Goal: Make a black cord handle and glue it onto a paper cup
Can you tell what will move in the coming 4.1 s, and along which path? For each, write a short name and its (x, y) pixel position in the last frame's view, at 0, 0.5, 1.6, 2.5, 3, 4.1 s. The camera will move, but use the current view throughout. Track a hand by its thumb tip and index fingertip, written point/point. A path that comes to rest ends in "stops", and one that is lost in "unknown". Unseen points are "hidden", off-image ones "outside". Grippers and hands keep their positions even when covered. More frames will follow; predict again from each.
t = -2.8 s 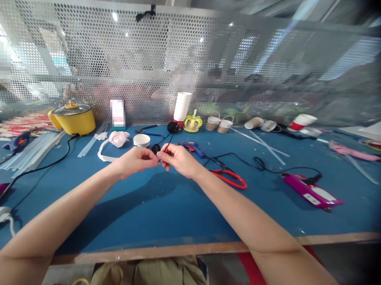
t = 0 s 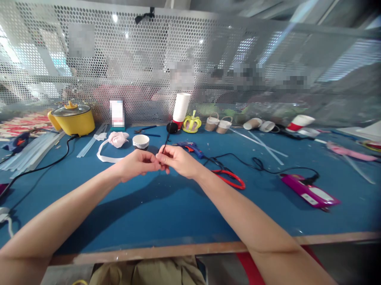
black cord handle: (166, 142) (166, 142) (164, 143) (143, 138) stops
blue hot glue gun: (191, 148) (191, 148) (191, 148) (191, 148) (190, 147) (185, 154)
left hand: (162, 165)/(159, 169) (159, 166)/(156, 169) (161, 168)/(158, 171) (155, 146)/(150, 154) (151, 142)/(151, 149) (150, 143)/(150, 151)
right hand: (154, 155)/(159, 161) (152, 155)/(160, 161) (152, 156)/(161, 162) (154, 154)/(157, 157) (191, 144)/(192, 143) (176, 164)/(180, 170)

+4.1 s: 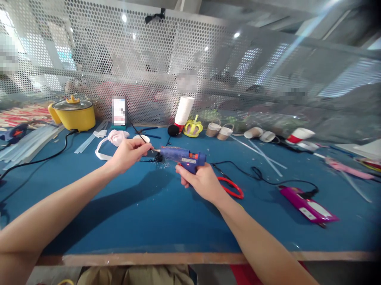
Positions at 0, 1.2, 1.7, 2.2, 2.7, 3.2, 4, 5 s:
black cord handle: (142, 137) (138, 133) (138, 133) (138, 133) (138, 133) (138, 133) (127, 119) (105, 99)
blue hot glue gun: (186, 158) (184, 158) (184, 158) (185, 158) (184, 157) (184, 156) (190, 149) (200, 157)
left hand: (151, 144)/(150, 152) (151, 144)/(150, 152) (151, 144)/(149, 151) (151, 144)/(149, 152) (150, 142)/(150, 149) (150, 143)/(149, 150) (147, 136)/(140, 146) (132, 122)/(127, 133)
right hand: (176, 167)/(180, 174) (177, 168)/(181, 176) (177, 167)/(181, 176) (177, 167)/(181, 176) (177, 166)/(180, 175) (176, 166)/(178, 173) (192, 149)/(196, 153) (167, 131)/(162, 126)

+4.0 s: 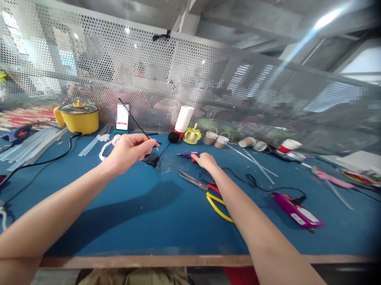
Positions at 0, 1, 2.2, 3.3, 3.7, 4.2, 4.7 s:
black cord handle: (139, 126) (125, 109) (174, 162) (180, 157) (192, 155) (185, 154) (192, 153)
blue hot glue gun: (192, 156) (205, 163) stops
left hand: (156, 142)/(150, 151) (147, 130)/(141, 139) (169, 189)/(166, 196) (159, 167)/(161, 169) (165, 161)/(159, 154) (164, 161)/(161, 154) (166, 163)/(160, 157)
right hand: (193, 155)/(196, 160) (169, 138)/(164, 132) (167, 181)/(167, 180) (164, 165)/(167, 165) (172, 155)/(174, 157) (174, 157)/(173, 158) (176, 154)/(177, 156)

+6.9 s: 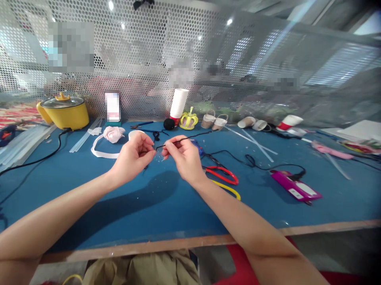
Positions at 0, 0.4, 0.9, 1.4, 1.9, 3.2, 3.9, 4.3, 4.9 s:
black cord handle: (183, 139) (179, 140) (181, 140) (180, 140) (177, 141) (184, 137) (182, 141) (180, 140) (177, 144)
left hand: (155, 153)/(151, 146) (156, 151)/(151, 144) (152, 154)/(152, 148) (156, 154)/(151, 145) (159, 156)/(155, 147) (154, 152)/(152, 153) (154, 154)/(153, 157) (159, 150)/(155, 155) (154, 155)/(153, 159)
right hand: (165, 141)/(168, 144) (166, 142)/(168, 144) (164, 144)/(168, 147) (167, 141)/(169, 143) (166, 143)/(167, 145) (167, 143)/(170, 145) (164, 146)/(167, 148) (168, 141)/(169, 143) (163, 149)/(167, 151)

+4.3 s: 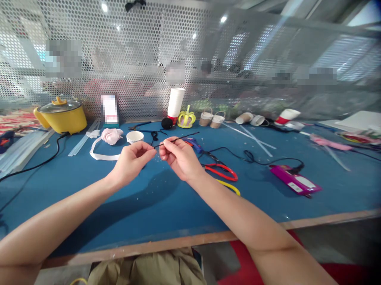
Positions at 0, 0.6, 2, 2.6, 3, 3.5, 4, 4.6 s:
black cord handle: (176, 139) (173, 143) (166, 146) (161, 149) (145, 148) (141, 157) (147, 145) (152, 152)
left hand: (156, 150)/(153, 155) (151, 155)/(150, 159) (154, 153)/(155, 154) (155, 158)/(161, 163) (150, 147)/(153, 146) (150, 143)/(148, 144) stops
right hand: (164, 141)/(166, 142) (159, 149)/(164, 150) (157, 148)/(161, 152) (154, 154)/(159, 156) (150, 156)/(148, 151) (152, 153)/(152, 159) (154, 154)/(155, 158) (163, 161)/(159, 157)

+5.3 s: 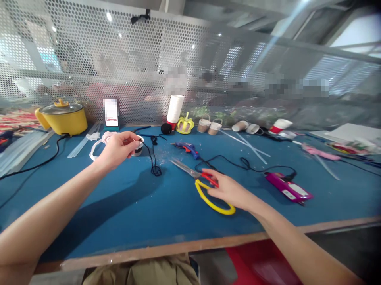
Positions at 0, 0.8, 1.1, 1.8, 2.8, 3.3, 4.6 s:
black cord handle: (148, 150) (144, 134) (145, 134) (146, 140) (151, 140) (151, 141) (138, 162)
scissors with red and yellow handles: (204, 182) (168, 179) (164, 179) (162, 175) (161, 167) (161, 166) (187, 182)
left hand: (142, 144)/(140, 143) (136, 128)/(140, 128) (139, 129)/(142, 129) (140, 134)/(143, 134) (147, 141)/(150, 144) (147, 142)/(151, 144) (157, 146)/(153, 144)
right hand: (206, 188)/(200, 170) (177, 163)/(156, 172) (170, 163)/(154, 172) (163, 157)/(151, 170) (158, 155)/(152, 163) (158, 157)/(152, 165) (175, 165)/(174, 163)

